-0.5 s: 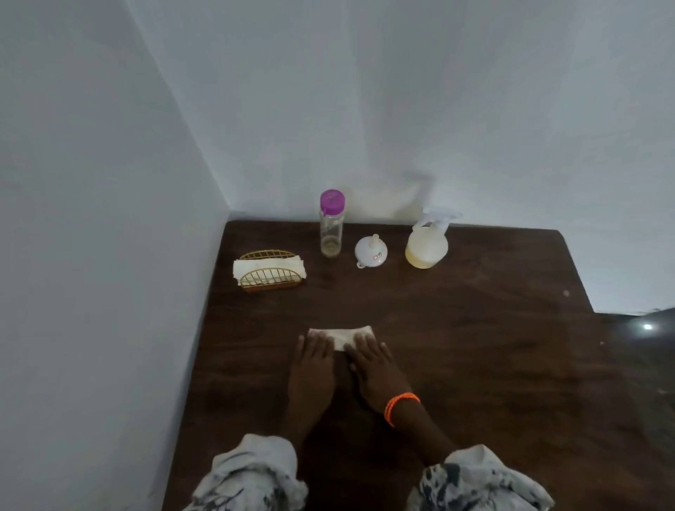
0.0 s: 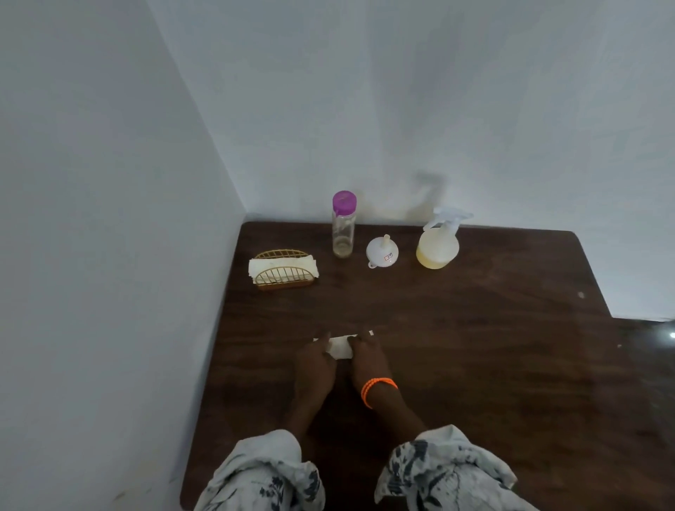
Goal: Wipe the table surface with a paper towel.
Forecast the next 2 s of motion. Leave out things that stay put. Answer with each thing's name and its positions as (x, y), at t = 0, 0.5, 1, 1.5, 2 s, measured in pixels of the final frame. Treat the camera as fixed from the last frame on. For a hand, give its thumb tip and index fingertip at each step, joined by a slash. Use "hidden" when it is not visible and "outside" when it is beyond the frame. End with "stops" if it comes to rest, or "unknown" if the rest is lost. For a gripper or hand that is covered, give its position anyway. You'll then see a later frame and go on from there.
white paper towel: (342, 345) (331, 332) (465, 298) (633, 314) outside
left hand: (324, 351)/(327, 332) (336, 325)/(332, 319) (460, 294)/(455, 290) (635, 308)/(635, 310) outside
right hand: (347, 355)/(347, 348) (336, 346)/(332, 329) (469, 310)/(472, 295) (627, 319)/(631, 311) outside

